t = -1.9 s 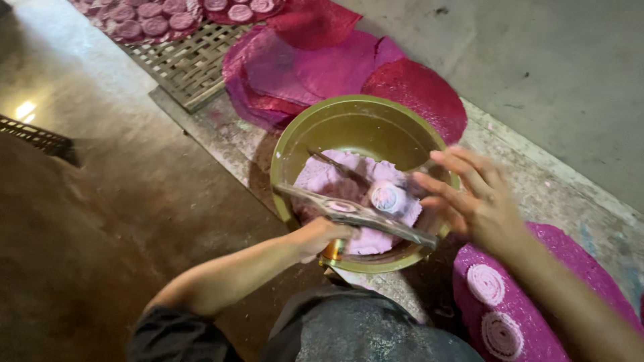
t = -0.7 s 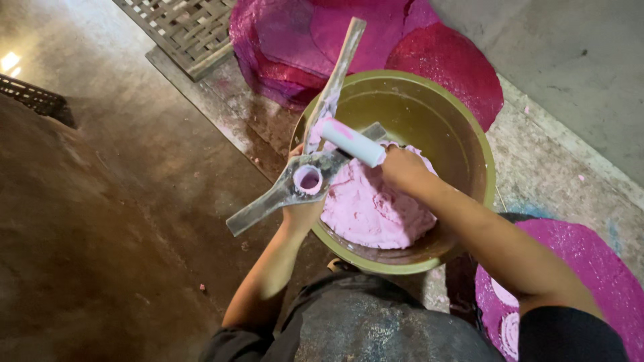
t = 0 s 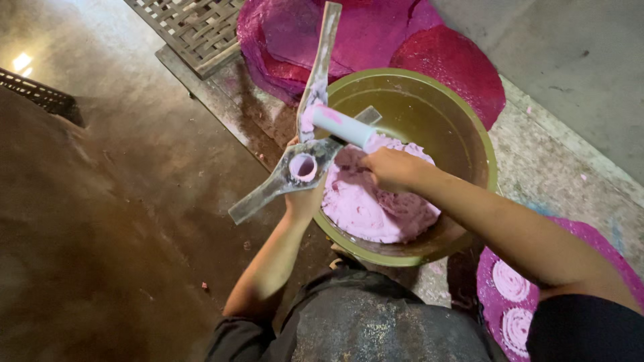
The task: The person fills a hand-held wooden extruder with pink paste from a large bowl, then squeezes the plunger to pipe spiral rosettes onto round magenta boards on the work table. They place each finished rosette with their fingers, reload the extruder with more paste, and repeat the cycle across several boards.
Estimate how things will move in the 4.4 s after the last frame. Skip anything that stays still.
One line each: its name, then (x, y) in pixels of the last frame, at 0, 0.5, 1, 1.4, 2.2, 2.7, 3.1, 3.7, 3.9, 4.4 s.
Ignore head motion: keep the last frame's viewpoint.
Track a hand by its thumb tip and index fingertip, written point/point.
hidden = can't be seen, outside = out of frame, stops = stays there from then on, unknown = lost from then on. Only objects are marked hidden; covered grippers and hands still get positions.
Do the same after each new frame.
wooden extruder handle with copper barrel: (303, 168) (351, 178) (354, 175) (344, 155) (353, 158) (344, 171) (355, 171) (427, 236) (451, 275) (534, 324)
wooden plunger with white piston: (314, 114) (388, 141) (389, 138) (370, 115) (385, 105) (376, 138) (390, 139) (564, 235) (629, 312) outside
thin spatula knife: (358, 167) (424, 185) (418, 185) (417, 176) (402, 183) (405, 187) (389, 183) (360, 156) stops
left hand: (330, 156)/(314, 143) (374, 191)/(372, 152) (370, 182)/(373, 152) (369, 165)/(369, 148) (365, 143)/(343, 104) (363, 183)/(361, 148) (362, 175)/(362, 143) (437, 272)/(457, 239) (457, 306)/(467, 274) (510, 355)/(527, 331)
right hand: (376, 177)/(367, 174) (453, 192)/(435, 187) (495, 221)/(476, 202) (466, 222)/(446, 189) (438, 206)/(424, 202) (473, 225)/(459, 205) (422, 213)/(413, 196) (632, 238)/(551, 185) (633, 326)/(636, 270) outside

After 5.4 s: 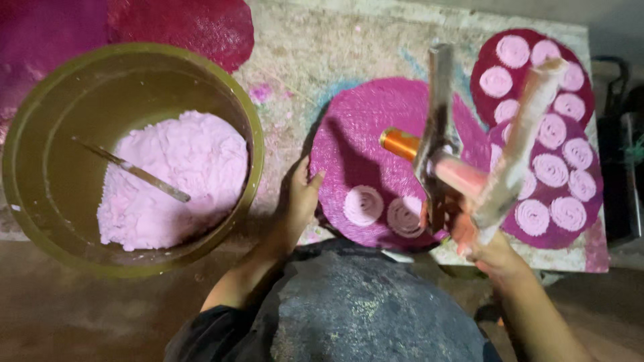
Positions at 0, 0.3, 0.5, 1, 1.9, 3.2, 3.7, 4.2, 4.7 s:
wooden extruder handle with copper barrel: (431, 159) (380, 177) (368, 210) (364, 166) (357, 150) (371, 133) (347, 152) (364, 191) (415, 196)
wooden plunger with white piston: (497, 191) (441, 179) (431, 195) (402, 149) (398, 137) (412, 119) (382, 135) (416, 176) (475, 201)
left hand: (329, 164)/(319, 142) (329, 153)/(318, 111) (302, 130)/(358, 87) (308, 100)/(319, 80) (285, 64)/(309, 60) (307, 38)/(332, 36) (263, 49)/(293, 44) (290, 79)/(325, 82) (335, 174)/(337, 160)
right hand: (465, 257)/(434, 183) (479, 224)/(409, 197) (461, 216)/(401, 226) (440, 172)/(423, 180) (440, 166)/(419, 185) (445, 147)/(420, 159) (416, 160)/(390, 179) (455, 204)/(417, 221) (505, 240)/(443, 219)

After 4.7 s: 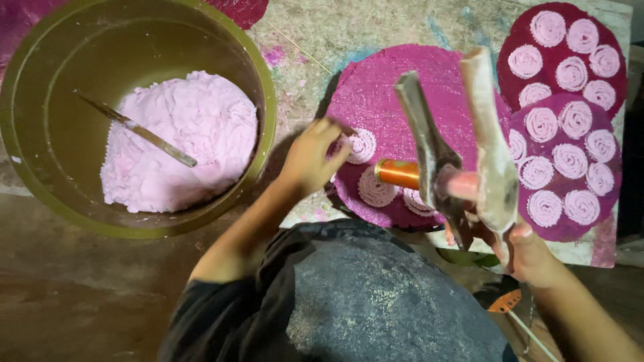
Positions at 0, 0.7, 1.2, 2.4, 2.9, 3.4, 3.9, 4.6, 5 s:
wooden extruder handle with copper barrel: (431, 177) (497, 172) (516, 170) (486, 189) (478, 171) (479, 176) (474, 173) (522, 135) (500, 144)
wooden plunger with white piston: (494, 186) (558, 199) (576, 200) (517, 163) (503, 148) (506, 150) (501, 141) (565, 119) (549, 133)
pink paste rosette: (358, 146) (358, 146) (359, 144) (445, 217) (447, 206) (445, 203) (430, 205) hidden hidden
left hand: (349, 148)/(351, 133) (338, 175)/(329, 155) (360, 157)/(362, 126) (452, 239)/(444, 216) (441, 220)/(453, 201) (441, 221)/(454, 203) (448, 219)/(438, 209) (253, 157)/(241, 140) (281, 167)/(290, 160)
right hand: (524, 228)/(456, 202) (561, 246)/(479, 206) (575, 246)/(494, 206) (479, 205)/(453, 243) (473, 191)/(447, 232) (482, 186)/(451, 228) (469, 232)/(448, 245) (534, 173)/(471, 189) (540, 184)/(461, 197)

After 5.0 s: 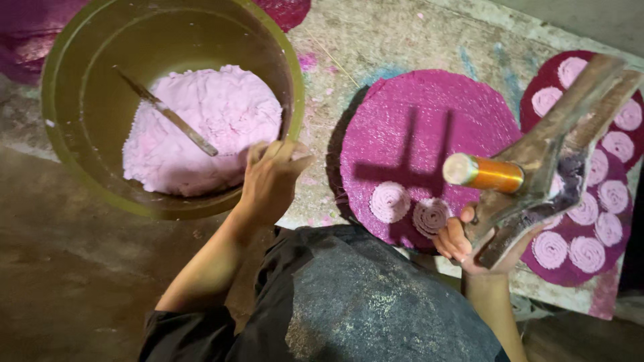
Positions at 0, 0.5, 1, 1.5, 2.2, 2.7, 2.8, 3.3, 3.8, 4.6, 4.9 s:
wooden extruder handle with copper barrel: (516, 179) (393, 199) (387, 153) (400, 145) (397, 133) (398, 131) (396, 144) (425, 124) (425, 109) (495, 165) (521, 179)
wooden plunger with white piston: (567, 176) (449, 193) (418, 144) (444, 139) (432, 125) (434, 122) (430, 135) (462, 117) (457, 104) (540, 180) (567, 200)
left hand: (298, 169)/(307, 164) (346, 101)/(417, 75) (345, 72)/(354, 81) (347, 55)/(367, 65) (331, 25)/(361, 43) (332, 22)/(367, 38) (327, 39)/(359, 55) (373, 12)/(412, 27) (398, 120)/(412, 97) (343, 172)/(358, 160) (344, 151)/(360, 131)
right hand: (551, 225)/(471, 225) (474, 211)/(425, 231) (442, 168)/(436, 196) (468, 166)/(462, 194) (457, 154)/(447, 188) (459, 152)/(449, 183) (457, 164)/(445, 201) (483, 146)/(468, 178) (471, 128)/(458, 159) (555, 222)/(487, 198) (580, 242)/(498, 216)

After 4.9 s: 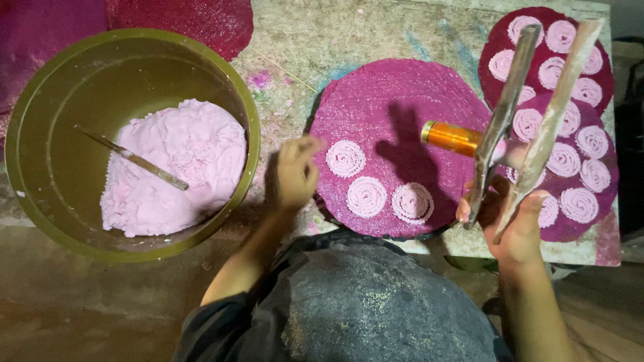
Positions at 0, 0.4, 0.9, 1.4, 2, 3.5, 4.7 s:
wooden extruder handle with copper barrel: (485, 147) (488, 144) (376, 170) (435, 139) (498, 184) (366, 154) (387, 133)
wooden plunger with white piston: (532, 158) (534, 157) (406, 151) (480, 136) (541, 203) (391, 138) (414, 118)
round magenta mesh board: (401, 148) (401, 146) (392, 135) (383, 133) (405, 141) (408, 154) (408, 154)
left hand: (313, 157)/(323, 135) (322, 125)/(324, 108) (286, 94)/(346, 77) (338, 165)/(323, 154) (342, 178)/(337, 155) (291, 73)/(319, 94) (321, 51)/(347, 73)
right hand: (552, 197)/(474, 188) (550, 191)/(482, 182) (437, 175)/(416, 206) (503, 182)/(458, 158) (545, 242)/(480, 212) (420, 157)/(424, 175) (438, 137)/(439, 152)

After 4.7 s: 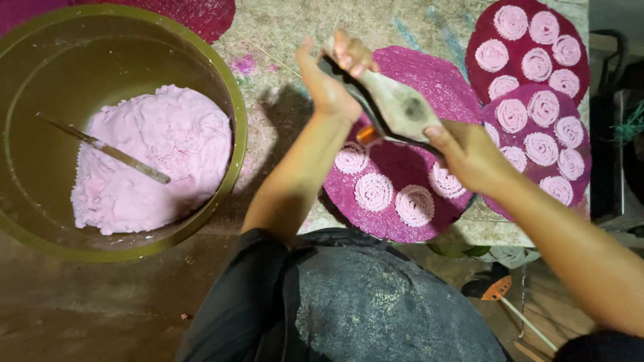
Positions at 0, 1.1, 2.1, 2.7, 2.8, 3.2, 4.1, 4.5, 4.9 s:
wooden extruder handle with copper barrel: (378, 123) (394, 116) (459, 136) (473, 142) (473, 141) (478, 140) (167, 294) (49, 213) (151, 181)
wooden plunger with white piston: (406, 108) (421, 111) (486, 140) (499, 149) (499, 148) (504, 143) (214, 316) (203, 281) (197, 131)
left hand: (311, 35)/(338, 59) (379, 130)/(385, 103) (341, 134)/(341, 130) (326, 148)/(331, 141) (324, 148)/(333, 138) (288, 133)/(293, 101) (210, 288)/(207, 270) (83, 228)/(108, 211) (177, 204)/(188, 186)
right hand: (430, 127)/(429, 142) (441, 136)/(435, 149) (501, 175)/(459, 175) (513, 181)/(468, 180) (514, 182)/(469, 179) (519, 178)/(474, 175) (264, 312)/(242, 257) (242, 279)/(256, 244) (191, 144)/(135, 111)

